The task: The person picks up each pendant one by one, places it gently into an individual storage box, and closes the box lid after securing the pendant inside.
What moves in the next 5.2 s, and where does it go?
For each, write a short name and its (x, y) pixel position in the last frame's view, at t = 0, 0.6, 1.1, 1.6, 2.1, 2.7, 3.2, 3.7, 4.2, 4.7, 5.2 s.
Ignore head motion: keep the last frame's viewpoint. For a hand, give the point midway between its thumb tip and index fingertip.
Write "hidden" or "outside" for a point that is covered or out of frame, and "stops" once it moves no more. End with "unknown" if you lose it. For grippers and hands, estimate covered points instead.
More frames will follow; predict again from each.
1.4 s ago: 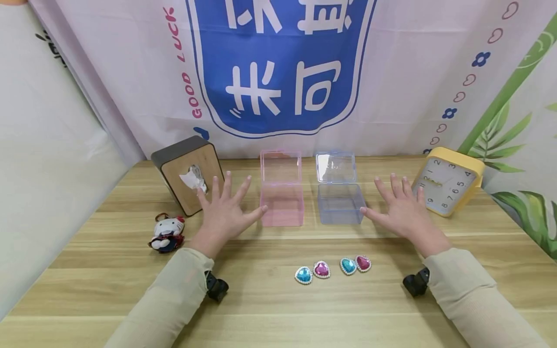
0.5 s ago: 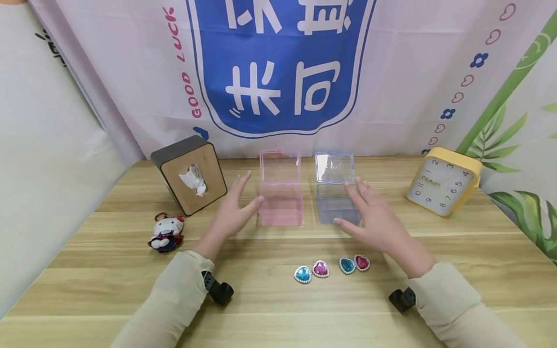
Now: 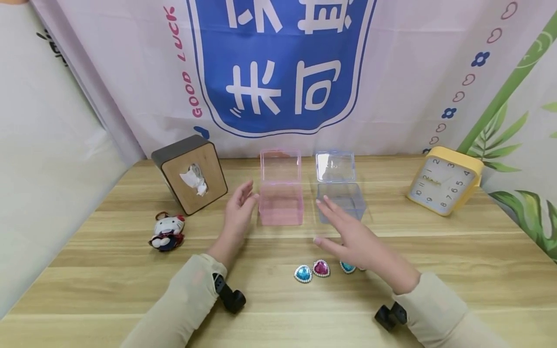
blue heart pendant: (303, 274) (303, 274) (303, 274) (301, 273) (300, 267) (299, 260) (300, 250) (300, 237) (298, 220) (294, 207) (284, 199)
left hand: (248, 188) (249, 193) (255, 195) (258, 196) (261, 199) stops
right hand: (308, 220) (293, 244) (289, 265) (290, 270) (289, 266) (287, 262) (291, 246) (292, 231) (292, 213) (287, 201) (279, 194)

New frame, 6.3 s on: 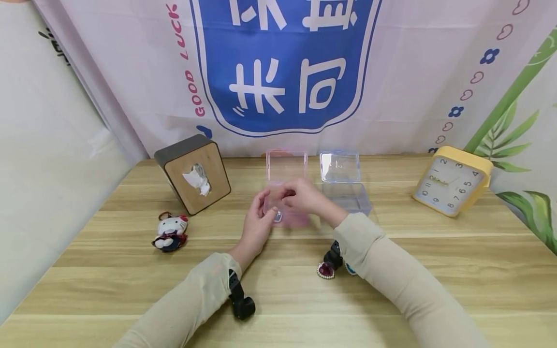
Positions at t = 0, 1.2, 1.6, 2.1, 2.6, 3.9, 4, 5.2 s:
pink heart pendant: (326, 271) (326, 271) (326, 271) (326, 271) (325, 270) (326, 260) (325, 259) (312, 222)
right hand: (274, 200) (304, 215) (310, 232) (312, 253) (311, 265) (318, 258) (317, 258) (306, 221)

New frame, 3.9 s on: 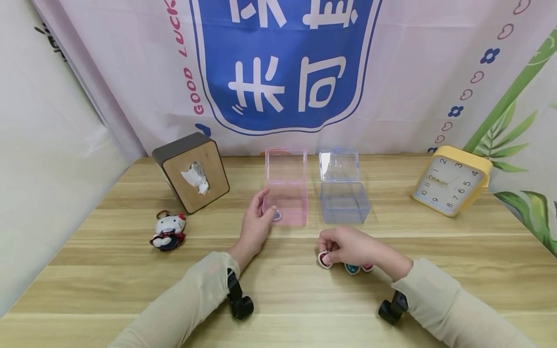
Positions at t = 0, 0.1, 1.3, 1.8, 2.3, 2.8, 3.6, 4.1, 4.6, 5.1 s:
pink heart pendant: (325, 259) (324, 258) (311, 222) (300, 203) (291, 198) (289, 207) stops
right hand: (317, 258) (316, 257) (305, 220) (295, 202) (285, 195) (280, 203) (277, 203) (300, 197) (326, 217) (338, 239)

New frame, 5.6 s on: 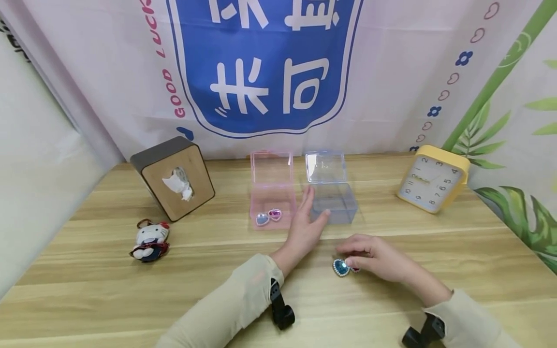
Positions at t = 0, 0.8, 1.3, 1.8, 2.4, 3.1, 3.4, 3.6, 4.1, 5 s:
blue heart pendant: (341, 268) (340, 266) (340, 264) (338, 250) (332, 243) (318, 247) (318, 248) (318, 249) (320, 251) (317, 257)
right hand: (331, 255) (327, 265) (327, 262) (330, 246) (331, 230) (315, 241) (310, 244) (310, 246) (315, 250) (310, 255)

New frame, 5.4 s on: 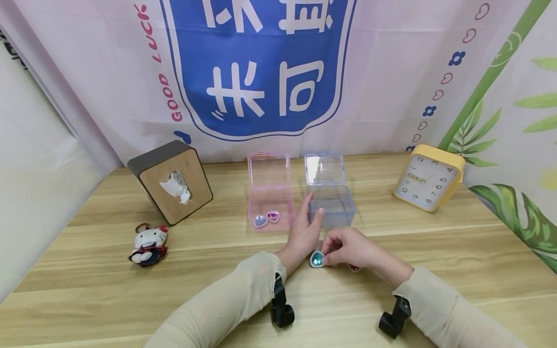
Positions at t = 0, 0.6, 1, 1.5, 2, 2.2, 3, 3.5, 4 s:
blue heart pendant: (318, 259) (327, 276) (328, 273) (330, 256) (334, 220) (332, 207) (324, 201) (319, 207) (316, 206)
right hand: (316, 258) (313, 267) (316, 273) (319, 251) (324, 213) (324, 202) (320, 199) (318, 203) (323, 199)

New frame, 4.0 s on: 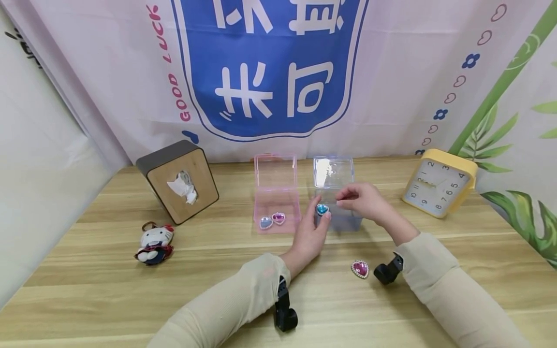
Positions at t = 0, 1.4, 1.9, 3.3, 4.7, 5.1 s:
pink heart pendant: (359, 269) (359, 269) (359, 269) (362, 262) (353, 227) (348, 213)
right hand: (330, 202) (348, 234) (348, 249) (349, 264) (347, 221) (342, 207)

